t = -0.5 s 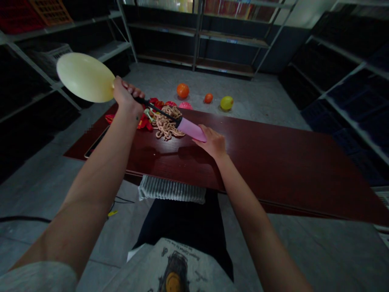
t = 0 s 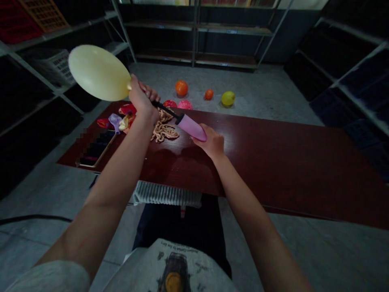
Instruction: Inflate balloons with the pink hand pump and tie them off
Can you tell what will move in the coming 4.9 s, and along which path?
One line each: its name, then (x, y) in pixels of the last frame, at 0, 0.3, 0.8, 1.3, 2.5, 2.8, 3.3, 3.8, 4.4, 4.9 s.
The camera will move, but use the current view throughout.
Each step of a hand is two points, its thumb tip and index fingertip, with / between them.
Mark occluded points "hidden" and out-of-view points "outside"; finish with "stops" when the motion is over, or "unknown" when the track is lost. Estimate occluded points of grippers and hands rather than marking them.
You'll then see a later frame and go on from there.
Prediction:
pale yellow balloon: (100, 73) (130, 96) (107, 94) (59, 70) (80, 103) (29, 92) (71, 57) (112, 95) (41, 101) (41, 47)
pink hand pump: (188, 125) (189, 126) (183, 128) (183, 127) (178, 133) (178, 132) (187, 124) (183, 128) (178, 134) (188, 124)
left hand: (132, 77)/(141, 90) (153, 93)/(163, 105) (138, 94)/(143, 105) (101, 72)/(107, 83) (119, 99)/(122, 110) (75, 81)/(94, 94) (120, 62)/(134, 77) (145, 98)/(152, 106) (98, 98)/(98, 105) (99, 52)/(112, 68)
right hand: (192, 138)/(198, 125) (192, 137)/(199, 125) (189, 140)/(194, 126) (190, 138)/(195, 125) (186, 143)/(190, 130) (185, 143)/(189, 129) (190, 136)/(197, 125) (188, 139)/(193, 127) (186, 143)/(190, 129) (192, 136)/(199, 124)

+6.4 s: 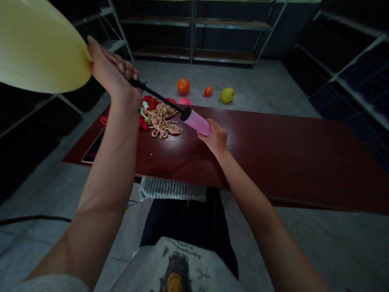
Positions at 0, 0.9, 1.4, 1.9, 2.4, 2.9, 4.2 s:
pale yellow balloon: (38, 45) (105, 83) (12, 51) (99, 41) (119, 80) (69, 97) (113, 77)
pink hand pump: (194, 120) (186, 121) (184, 124) (197, 118) (188, 121) (183, 127) (190, 119)
left hand: (86, 39)/(107, 64) (141, 87)/(149, 97) (87, 60)/(94, 77) (153, 56)/(162, 81) (154, 87)/(159, 99) (116, 92)/(120, 102) (154, 84)/(160, 95)

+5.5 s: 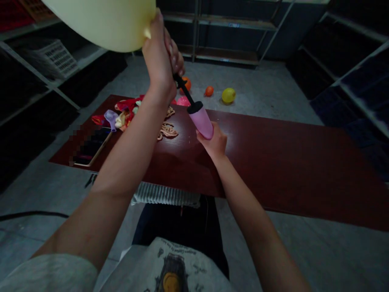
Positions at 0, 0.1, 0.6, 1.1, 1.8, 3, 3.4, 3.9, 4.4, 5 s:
pale yellow balloon: (106, 18) (129, 27) (94, 57) (31, 80) (71, 11) (16, 83) (11, 35) (133, 24) (68, 53) (0, 83)
pink hand pump: (200, 119) (202, 117) (187, 123) (180, 132) (198, 119) (180, 132) (185, 125) (201, 118) (185, 124) (179, 132)
left hand: (155, 16)/(166, 53) (176, 41)/(181, 70) (137, 69)/(156, 93) (99, 83)/(107, 97) outside/(143, 35) (92, 84)/(97, 98) (66, 21)/(88, 54) (179, 49)/(183, 75) (134, 79)/(152, 93) (83, 83)/(91, 97)
right hand: (197, 132)/(206, 124) (198, 131)/(207, 124) (191, 135)/(199, 125) (188, 141)/(195, 130) (197, 132)/(206, 124) (188, 141)/(196, 130) (189, 137)/(197, 126) (196, 130)/(205, 125) (189, 137)/(198, 126) (187, 140)/(195, 130)

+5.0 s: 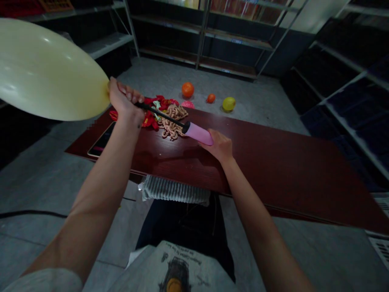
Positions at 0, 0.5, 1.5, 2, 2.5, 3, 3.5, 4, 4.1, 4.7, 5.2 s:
pale yellow balloon: (49, 71) (112, 20) (94, 70) (47, 54) (126, 20) (150, 31) (75, 74) (19, 25) outside (159, 35) (109, 73)
pink hand pump: (195, 132) (211, 123) (197, 129) (197, 130) (216, 122) (211, 122) (197, 131) (198, 131) (201, 128) (212, 125) (198, 128)
left hand: (116, 78)/(123, 92) outside/(167, 33) (145, 83)/(152, 96) (110, 64)/(121, 82) (186, 8)/(197, 43) (193, 66)/(196, 88) (134, 79)/(141, 96) (104, 49)/(124, 78) (114, 30)/(133, 67) (199, 71)/(199, 95) (162, 87)/(164, 101)
right hand: (199, 141)/(207, 132) (205, 135)/(213, 127) (201, 139)/(208, 130) (199, 141)/(207, 131) (209, 133)/(218, 127) (207, 134)/(215, 128) (199, 141)/(207, 132) (199, 141)/(206, 131) (201, 139)/(208, 131) (207, 136)/(213, 131) (201, 140)/(208, 131)

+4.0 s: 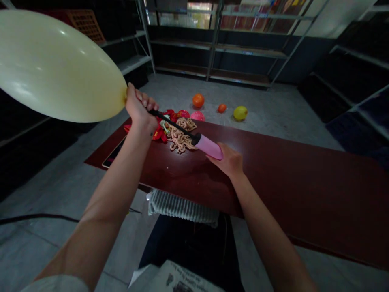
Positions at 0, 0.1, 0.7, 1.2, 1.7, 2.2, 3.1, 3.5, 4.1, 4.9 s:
pale yellow balloon: (59, 67) (53, 44) (168, 62) (124, 95) (80, 109) (125, 50) (114, 97) (72, 110) (137, 24) (133, 87)
pink hand pump: (205, 145) (208, 143) (220, 140) (206, 142) (198, 148) (218, 138) (208, 143) (204, 147) (226, 139) (212, 141)
left hand: (122, 77)/(137, 99) (131, 61)/(145, 90) (206, 90)/(206, 112) (172, 104)/(173, 117) (131, 107)/(133, 117) (171, 53)/(175, 76) (168, 111)/(169, 121) (136, 110)/(137, 119) (194, 44)/(195, 73) (184, 104)/(186, 116)
right hand: (207, 154)/(214, 144) (209, 153)/(216, 144) (215, 150)/(222, 144) (209, 153)/(216, 144) (204, 157)/(212, 147) (213, 149)/(222, 142) (216, 153)/(219, 145) (214, 155)/(216, 148) (219, 148)/(226, 143) (213, 151)/(220, 143)

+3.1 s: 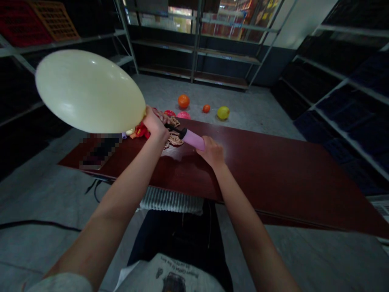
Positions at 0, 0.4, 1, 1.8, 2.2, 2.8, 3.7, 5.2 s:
pale yellow balloon: (91, 92) (42, 104) (111, 21) (110, 82) (59, 99) (29, 30) hidden (124, 65)
pink hand pump: (191, 138) (187, 142) (206, 132) (194, 135) (186, 144) (194, 139) (192, 140) (202, 135)
left hand: (150, 107)/(151, 117) (116, 106)/(117, 115) (169, 45)/(171, 71) (165, 101)/(167, 112) (126, 108)/(127, 118) (128, 69)/(135, 93) unknown

